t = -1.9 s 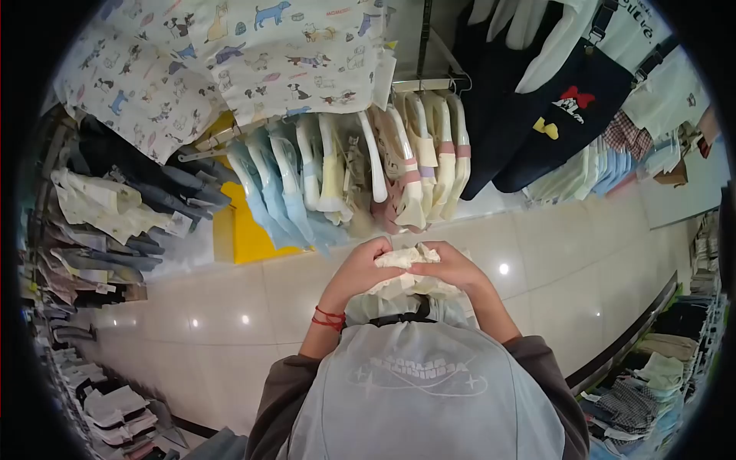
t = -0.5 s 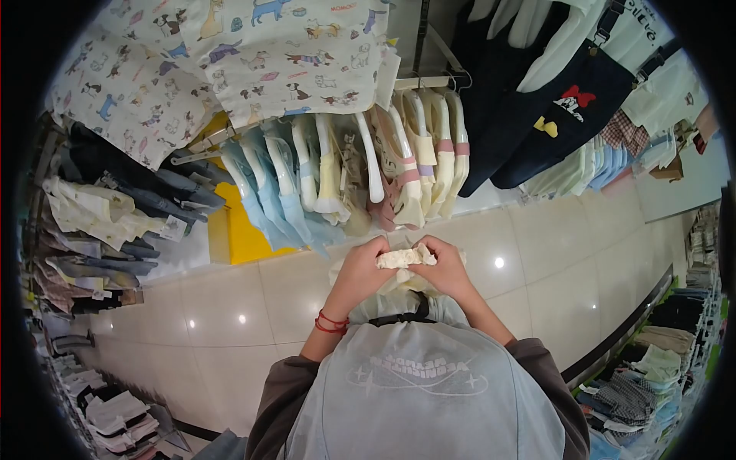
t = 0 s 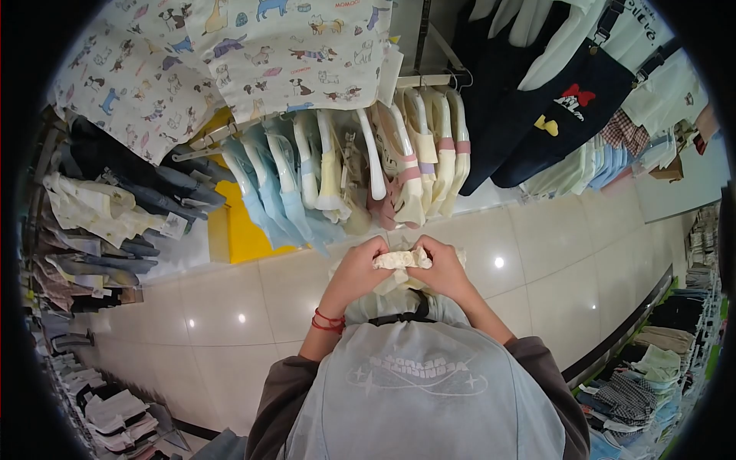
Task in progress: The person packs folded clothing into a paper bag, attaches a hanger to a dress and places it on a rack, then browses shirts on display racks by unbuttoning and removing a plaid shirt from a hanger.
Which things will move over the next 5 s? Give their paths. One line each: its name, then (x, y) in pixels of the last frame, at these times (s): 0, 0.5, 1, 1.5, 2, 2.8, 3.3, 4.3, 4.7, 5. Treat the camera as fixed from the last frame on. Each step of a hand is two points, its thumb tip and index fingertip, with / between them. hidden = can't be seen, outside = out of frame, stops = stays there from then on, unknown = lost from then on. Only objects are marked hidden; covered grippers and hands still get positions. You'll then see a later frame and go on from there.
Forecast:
cream lace-collared blouse: (403, 261) (405, 261) (405, 264) (408, 265) (407, 260) (405, 261) (413, 266) (480, 261) (539, 253) (570, 242)
left hand: (393, 269)/(382, 258) (394, 271)/(385, 259) (393, 274)/(384, 263) (399, 274)/(389, 261) (397, 269)/(389, 257) (395, 268)/(386, 257) (403, 272)/(394, 261) (473, 269)/(465, 257) (536, 259)/(529, 250) (549, 253)/(541, 247)
right hand: (409, 267)/(418, 255) (408, 268)/(416, 256) (406, 275)/(416, 263) (411, 275)/(424, 265) (408, 270)/(421, 261) (406, 270)/(417, 261) (416, 277)/(428, 265) (484, 271)/(498, 259) (541, 259)/(551, 250) (574, 251)/(584, 245)

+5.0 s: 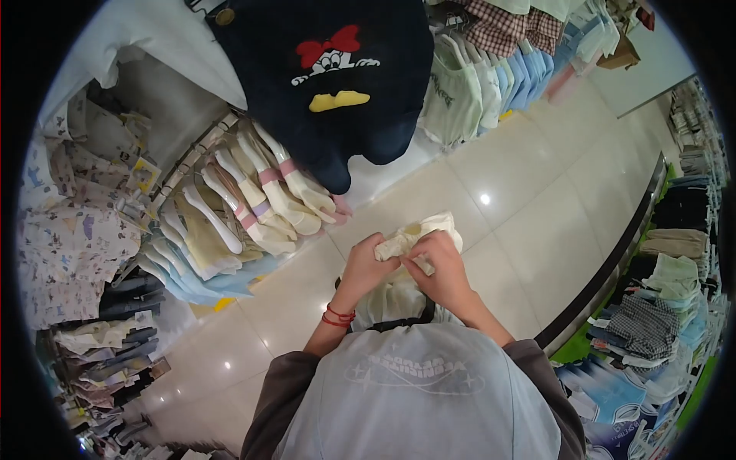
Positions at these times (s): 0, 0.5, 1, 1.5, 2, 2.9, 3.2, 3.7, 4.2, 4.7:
cream lace-collared blouse: (414, 238) (446, 228) (446, 281) (435, 240) (457, 237) (465, 267) (467, 297) (450, 285) (466, 248) (464, 231)
left hand: (395, 258)/(385, 252) (424, 256)/(414, 250) (436, 302)/(436, 289) (429, 275)/(411, 260) (428, 258)/(428, 232) (412, 279)/(430, 242) (427, 319)/(433, 284) (413, 288)/(407, 267) (415, 246)/(400, 239) (451, 242)/(454, 223)
right hand: (409, 257)/(419, 247) (436, 256)/(437, 248) (439, 262)/(443, 233) (478, 218)/(483, 206) (481, 251)/(488, 231) (502, 227)/(501, 235) (508, 275)/(497, 269) (490, 303)/(487, 287) (501, 238)/(515, 238) (475, 257)/(471, 233)

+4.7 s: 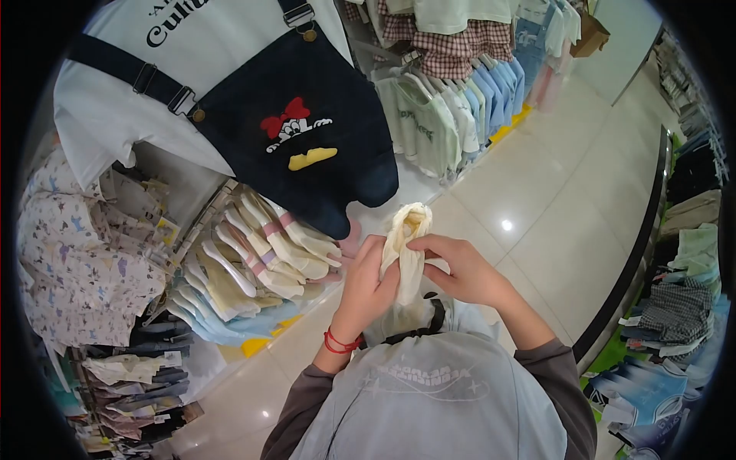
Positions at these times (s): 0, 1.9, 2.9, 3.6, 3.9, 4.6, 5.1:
cream lace-collared blouse: (407, 251) (427, 197) (411, 235) (426, 250) (423, 241) (440, 232) (437, 270)
left hand: (396, 262)/(397, 245) (387, 234)/(391, 212) (390, 241)/(396, 233) (391, 249)/(390, 241) (405, 260)/(368, 225) (388, 240)/(412, 227) (428, 272)/(428, 254)
right hand: (423, 273)/(412, 251) (474, 122)/(479, 121) (471, 248)/(452, 253) (470, 240)/(472, 241) (470, 240)/(462, 229) (469, 268)/(463, 226) (456, 278)/(448, 257)

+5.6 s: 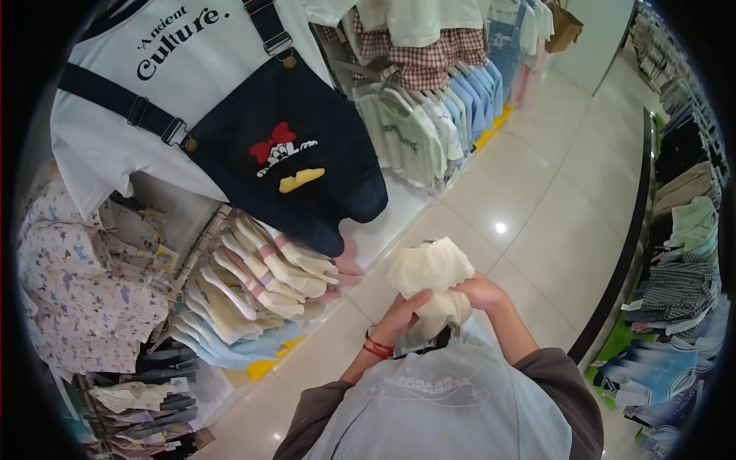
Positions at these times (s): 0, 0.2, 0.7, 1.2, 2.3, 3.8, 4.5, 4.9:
cream lace-collared blouse: (431, 279) (427, 268) (435, 256) (437, 279) (490, 182) (583, 81) (598, 53) (600, 27)
left hand: (422, 286)/(428, 270) (413, 270)/(418, 260) (433, 286)/(414, 249) (422, 281)/(420, 267) (475, 176)/(477, 173) (578, 76)/(576, 75) (584, 38)/(584, 41) (583, 26)/(581, 22)
right hand: (445, 285)/(433, 268) (441, 267)/(434, 250) (449, 250)/(466, 231) (459, 261)/(479, 224) (517, 166)/(516, 175) (592, 85)/(589, 87) (606, 54)/(607, 57) (606, 30)/(606, 32)

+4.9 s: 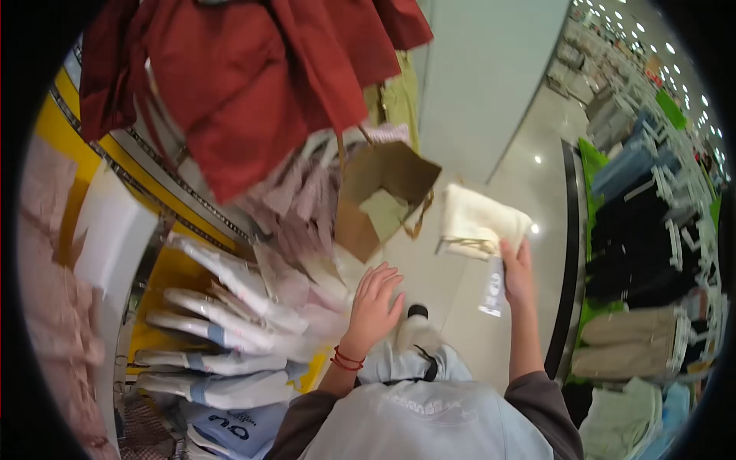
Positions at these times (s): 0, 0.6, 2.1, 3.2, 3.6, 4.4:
cream lace-collared blouse: (483, 223) (382, 195) (375, 220) (391, 212) (423, 138) (394, 349)
light green strapped garment: (385, 212) (385, 212) (385, 212) (386, 194) (361, 187) (353, 386)
brown paper bag: (383, 198) (410, 194) (390, 195) (396, 199) (409, 200) (385, 198)
left hand: (400, 296)/(398, 279) (393, 236)/(394, 235) (385, 215)/(377, 209) (390, 216)/(383, 212) (392, 217)/(379, 213) (402, 377)/(369, 396)
right hand: (502, 241)/(504, 230) (381, 201)/(381, 196) (375, 214)/(356, 210) (382, 206)/(370, 208) (411, 131)/(395, 131) (366, 334)/(347, 330)

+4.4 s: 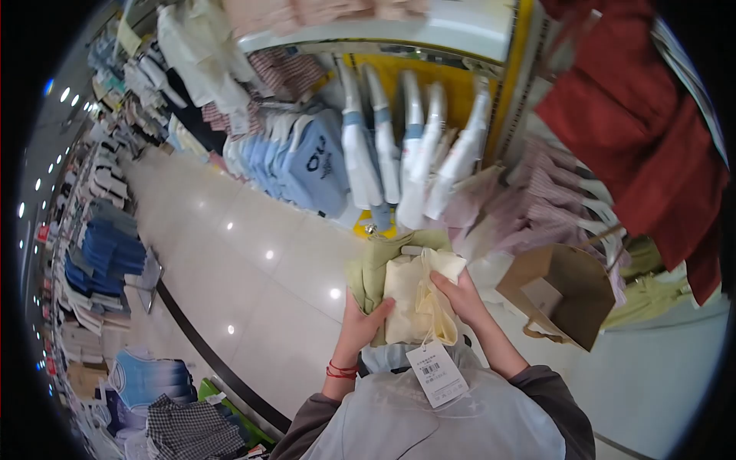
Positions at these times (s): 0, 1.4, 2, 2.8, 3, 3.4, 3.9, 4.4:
cream lace-collared blouse: (419, 299) (210, 194) (171, 171) (147, 144) (150, 148) (147, 149) (152, 142) (154, 129)
light green strapped garment: (375, 264) (189, 190) (163, 160) (144, 159) (142, 155) (137, 150) (145, 143) (147, 127)
left hand: (391, 305)/(372, 273) (192, 203)/(193, 202) (158, 178)/(165, 177) (146, 161)/(150, 161) (147, 153)/(149, 153) (143, 153)/(145, 153) (142, 152)/(146, 150) (148, 132)/(148, 129)
right hand: (434, 272)/(437, 256) (225, 176)/(226, 177) (172, 146)/(169, 138) (149, 135)/(148, 140) (150, 138)/(149, 144) (150, 138)/(156, 136) (156, 135)/(154, 139) (147, 140)/(153, 130)

